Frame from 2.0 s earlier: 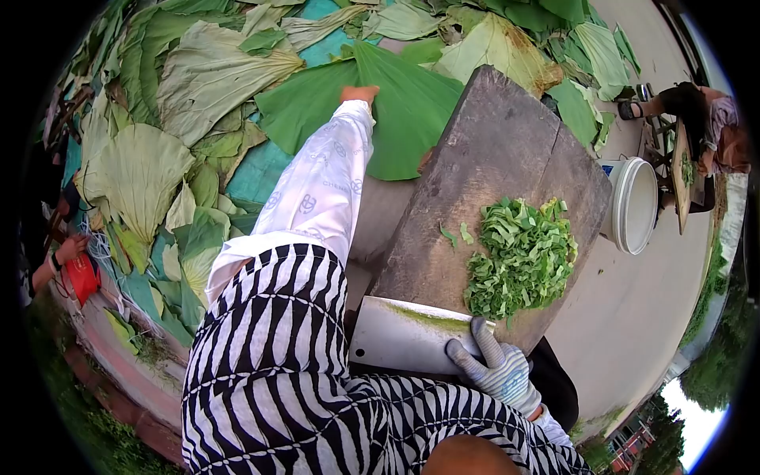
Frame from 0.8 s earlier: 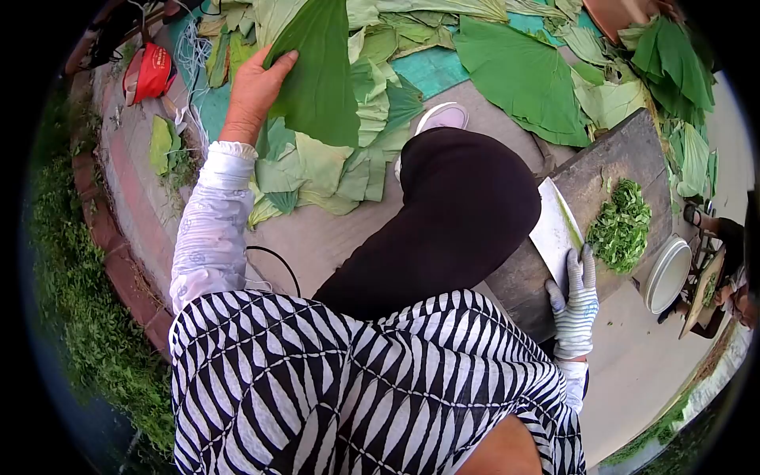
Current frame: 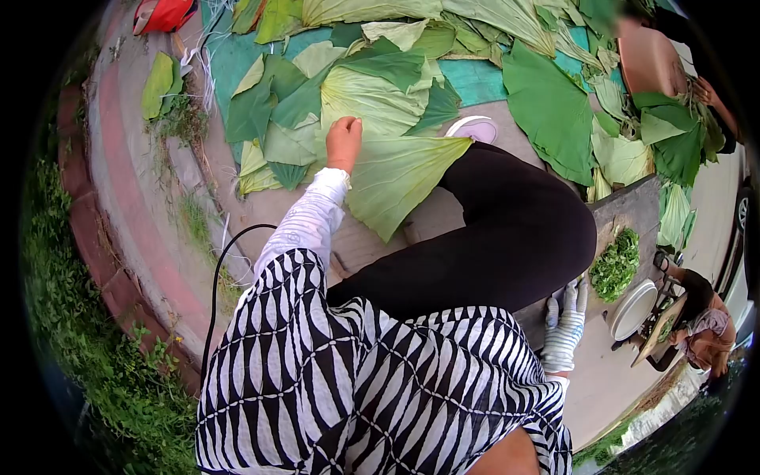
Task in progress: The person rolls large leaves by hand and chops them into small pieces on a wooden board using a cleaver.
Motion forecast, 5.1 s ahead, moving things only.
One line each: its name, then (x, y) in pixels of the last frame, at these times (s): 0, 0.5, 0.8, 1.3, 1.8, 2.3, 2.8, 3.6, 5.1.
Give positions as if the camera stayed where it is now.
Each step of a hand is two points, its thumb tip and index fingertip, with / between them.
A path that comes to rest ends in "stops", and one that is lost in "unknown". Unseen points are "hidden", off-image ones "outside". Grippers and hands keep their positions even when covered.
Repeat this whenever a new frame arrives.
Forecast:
large green lotus leaf bunch: (370, 95) (391, 85) (395, 103) (433, 144) (452, 151) (520, 172) (602, 181) (632, 295) (600, 390)
folded lotus leaf with pale underside: (398, 178) (398, 178) (398, 178) (398, 178) (398, 178) (398, 178) (368, 176) (591, 329) (599, 433)
left hand: (347, 107)/(339, 106) (362, 85)/(354, 79) (390, 134)/(388, 117) (434, 184)/(432, 165) (443, 199)/(441, 181) (490, 262)/(515, 216) (452, 157)/(454, 144) (628, 272)/(656, 259) (654, 386)/(661, 389)
right hand: (555, 298)/(571, 276) (557, 297)/(573, 276) (555, 294)/(575, 276) (560, 292)/(575, 273) (592, 293)/(602, 280) (487, 257)/(533, 198) (673, 251)/(695, 231) (669, 336)/(681, 322) (641, 400)/(652, 386)

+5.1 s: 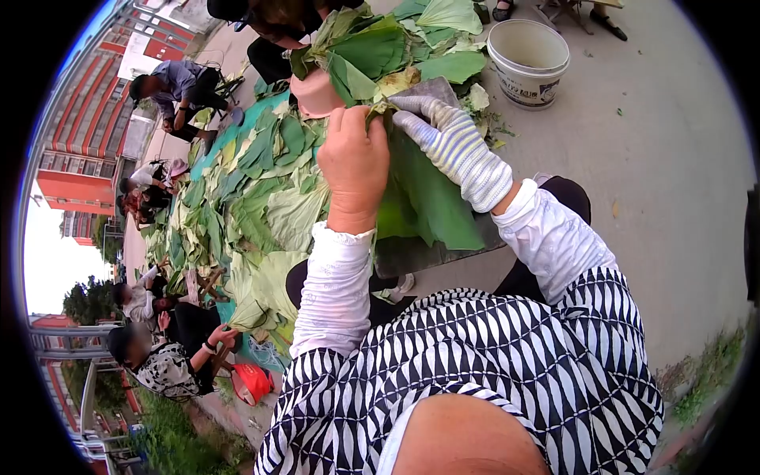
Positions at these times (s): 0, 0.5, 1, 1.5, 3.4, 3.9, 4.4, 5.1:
large green lotus leaf bunch: (427, 184) (426, 181) (414, 182) (407, 180) (395, 156) (417, 178) (424, 182) (373, 151)
folded lotus leaf with pale underside: (392, 208) (407, 181) (378, 196) (386, 193) hidden hidden hidden hidden
left hand: (374, 116)/(365, 106) (390, 119)/(382, 102) (400, 114)/(390, 96) (378, 96)/(364, 87) (393, 120)/(390, 108) (417, 146)/(410, 120) (425, 146)/(419, 128) (355, 123)/(352, 115)
right hand: (400, 115)/(395, 100) (399, 122)/(392, 95) (405, 116)/(398, 84) (400, 128)/(403, 106) (412, 132)/(395, 117) (414, 108)/(413, 101) (398, 137)/(389, 118) (399, 155)/(393, 139)

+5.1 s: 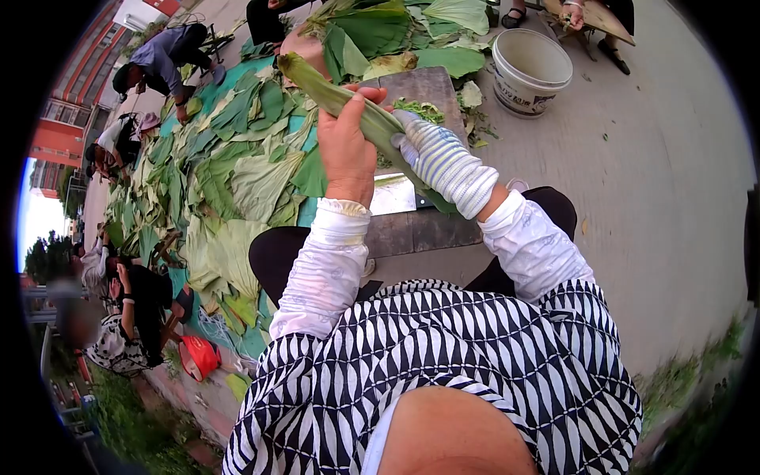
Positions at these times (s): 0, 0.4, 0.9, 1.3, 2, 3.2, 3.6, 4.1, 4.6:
steel cleaver with black handle: (394, 194) (394, 194) (394, 194) (394, 194) (386, 180) (383, 172) (390, 178) (395, 185) (367, 166)
large green lotus leaf bunch: (370, 123) (353, 132) (370, 179) (337, 191) (289, 210) (329, 226) stops
left hand: (360, 89)/(357, 81) (326, 100)/(331, 108) (316, 105)/(315, 114) (274, 116)/(275, 126) (341, 200)/(324, 168) (391, 190)/(390, 177) (393, 195)/(395, 187) stops
right hand: (397, 132)/(393, 115) (385, 153)/(377, 112) (372, 180)/(366, 171) (367, 218)/(359, 192) (415, 191)/(399, 171) (438, 211)/(413, 179) (449, 221)/(415, 189) (451, 230)/(419, 191) (424, 199)/(391, 171)

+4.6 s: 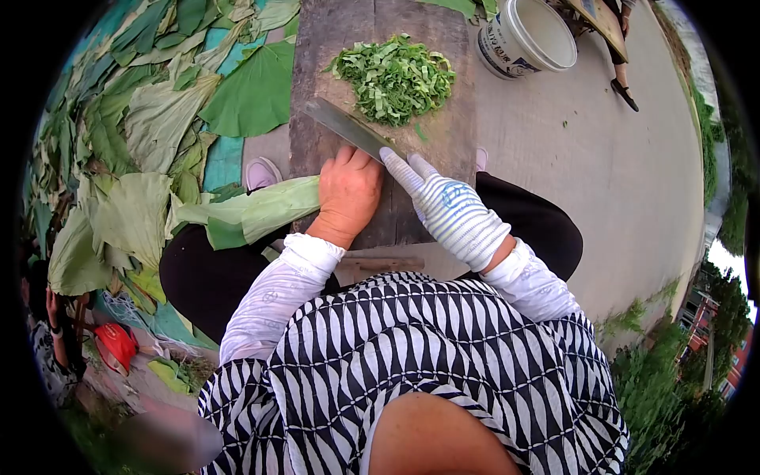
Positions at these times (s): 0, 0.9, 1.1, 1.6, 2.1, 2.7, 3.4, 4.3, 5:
steel cleaver with black handle: (350, 129) (376, 138) (382, 162) (359, 128) (380, 155) (382, 151) (388, 154) (391, 161) (380, 145)
right hand: (427, 193)/(391, 147) (433, 202)/(423, 165) (447, 229)/(431, 190) (418, 175)/(405, 150) (439, 214)/(425, 178) (437, 209)/(425, 180) (437, 211)/(430, 183) (434, 211)/(427, 187) unknown

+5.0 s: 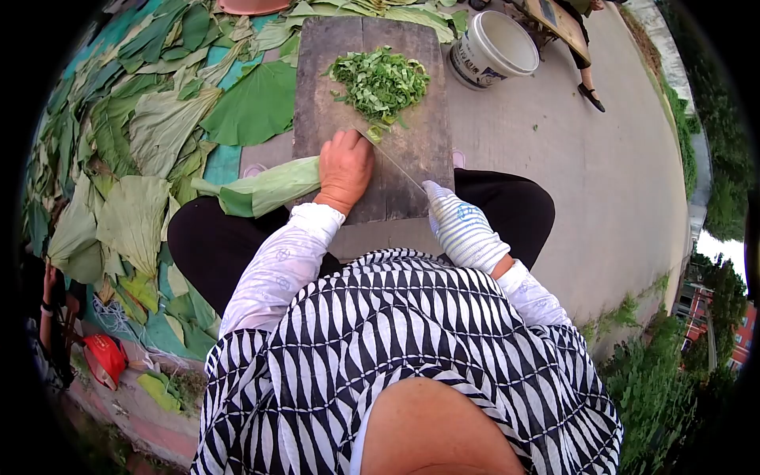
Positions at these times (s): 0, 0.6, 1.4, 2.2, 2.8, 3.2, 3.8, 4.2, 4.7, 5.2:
steel cleaver with black handle: (371, 129) (363, 118) (381, 156) (383, 156) (347, 120) (368, 130) (365, 143) (372, 117) (360, 120) (362, 111)
large green lotus leaf bunch: (279, 184) (278, 184) (278, 185) (278, 186) (277, 186) (278, 187) (279, 187) (289, 180) (301, 186) (303, 178)

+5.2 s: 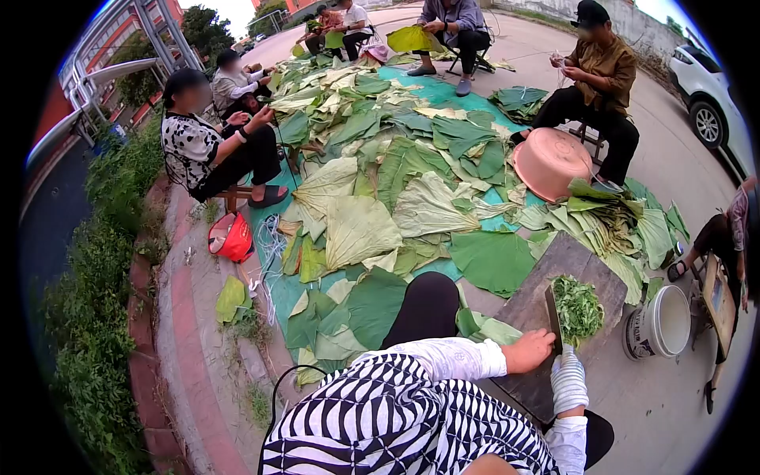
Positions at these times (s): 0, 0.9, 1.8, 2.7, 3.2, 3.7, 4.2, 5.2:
steel cleaver with black handle: (553, 318) (552, 321) (550, 361) (559, 320) (548, 367) (548, 345) (559, 330) (547, 328)
right hand: (559, 355)/(564, 345) (557, 358)/(562, 342) (548, 408)/(556, 392) (555, 362)/(563, 350) (546, 412)/(552, 399) (548, 386)/(555, 372) (553, 372)/(562, 362) (548, 370)/(553, 360)

